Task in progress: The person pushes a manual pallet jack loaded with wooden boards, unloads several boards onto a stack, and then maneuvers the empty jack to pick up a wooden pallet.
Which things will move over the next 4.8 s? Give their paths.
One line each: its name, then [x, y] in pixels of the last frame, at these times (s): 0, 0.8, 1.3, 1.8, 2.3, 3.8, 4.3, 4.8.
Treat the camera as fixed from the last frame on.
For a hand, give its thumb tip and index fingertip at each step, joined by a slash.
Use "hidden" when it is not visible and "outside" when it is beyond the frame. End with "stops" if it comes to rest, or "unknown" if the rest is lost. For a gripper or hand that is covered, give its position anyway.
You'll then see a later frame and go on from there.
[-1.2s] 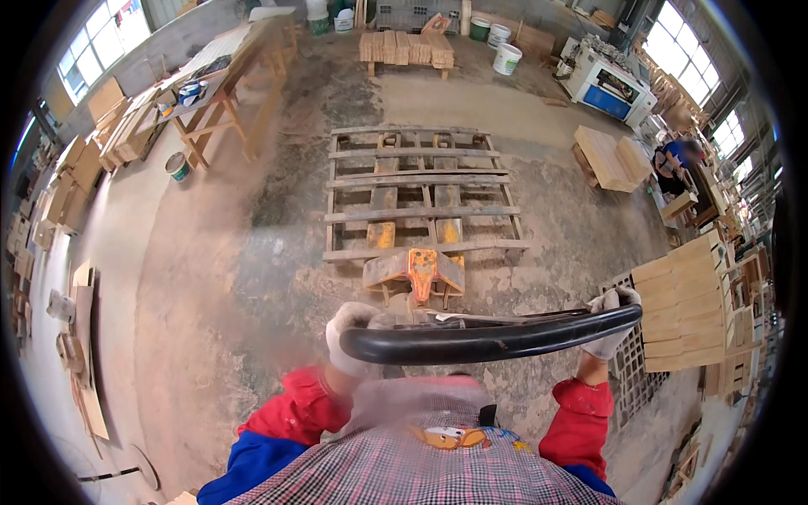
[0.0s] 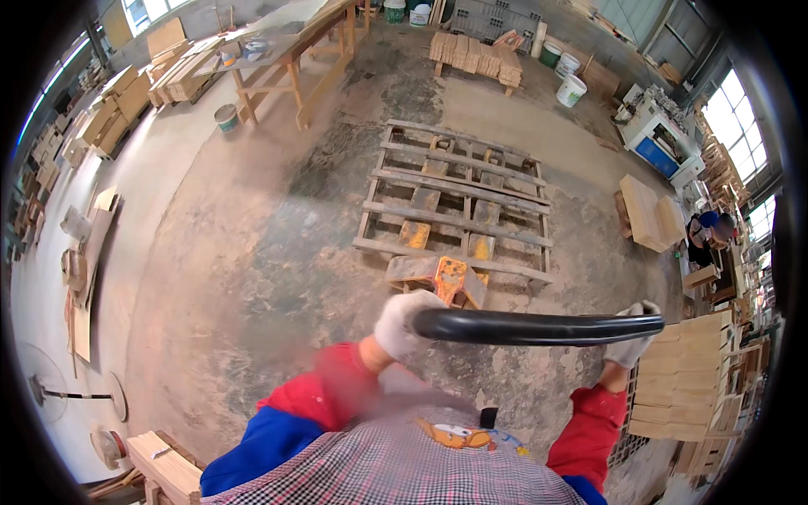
orange manual pallet jack with black handle: [448, 280] [355, 349] [325, 382] [277, 447] [271, 420] [395, 355] [421, 306] [422, 252]
weathered slatted wooden pallet: [460, 198] [356, 264] [311, 308] [259, 413] [236, 360] [377, 280] [435, 225] [430, 166]
left hand: [442, 335]/[446, 313] [270, 348]/[267, 340] [244, 385]/[244, 379] [228, 454]/[220, 451] [250, 393]/[239, 379] [363, 379]/[355, 361] [422, 394]/[415, 380] [413, 375]/[403, 365]
right hand: [637, 306]/[643, 303] outside/[353, 498] outside/[319, 501] outside outside [588, 471]/[597, 477] [638, 345]/[638, 350] [638, 353]/[635, 355]

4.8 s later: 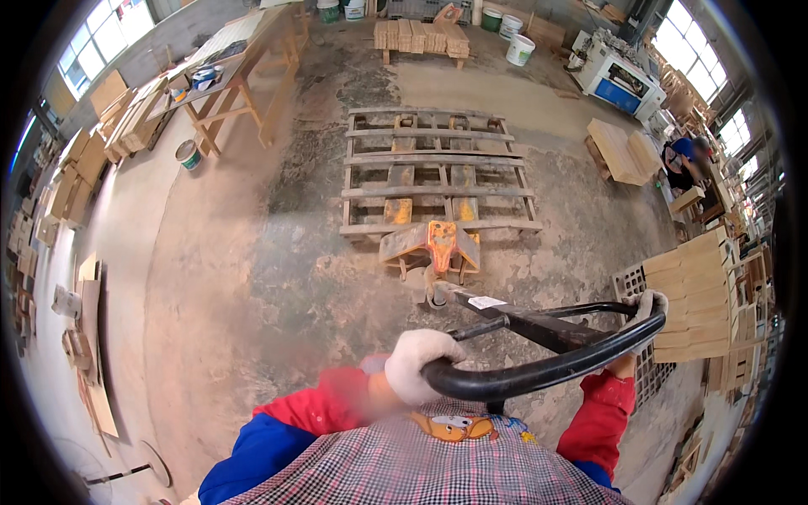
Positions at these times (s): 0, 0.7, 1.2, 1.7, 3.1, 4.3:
orange manual pallet jack with black handle: [439, 249] [428, 249] [426, 247] [449, 222] [500, 251] [536, 329]
weathered slatted wooden pallet: [436, 168] [417, 167] [437, 173] stops
left hand: [471, 367]/[459, 361] [464, 365]/[456, 353] [438, 312]/[435, 295] [414, 280]/[399, 270] [370, 266]/[366, 253] [399, 447]/[395, 442]
right hand: [650, 291]/[648, 293] [652, 291]/[650, 293] [648, 275]/[648, 276] [635, 278]/[640, 276] [598, 308]/[609, 281] [514, 460]/[489, 422]

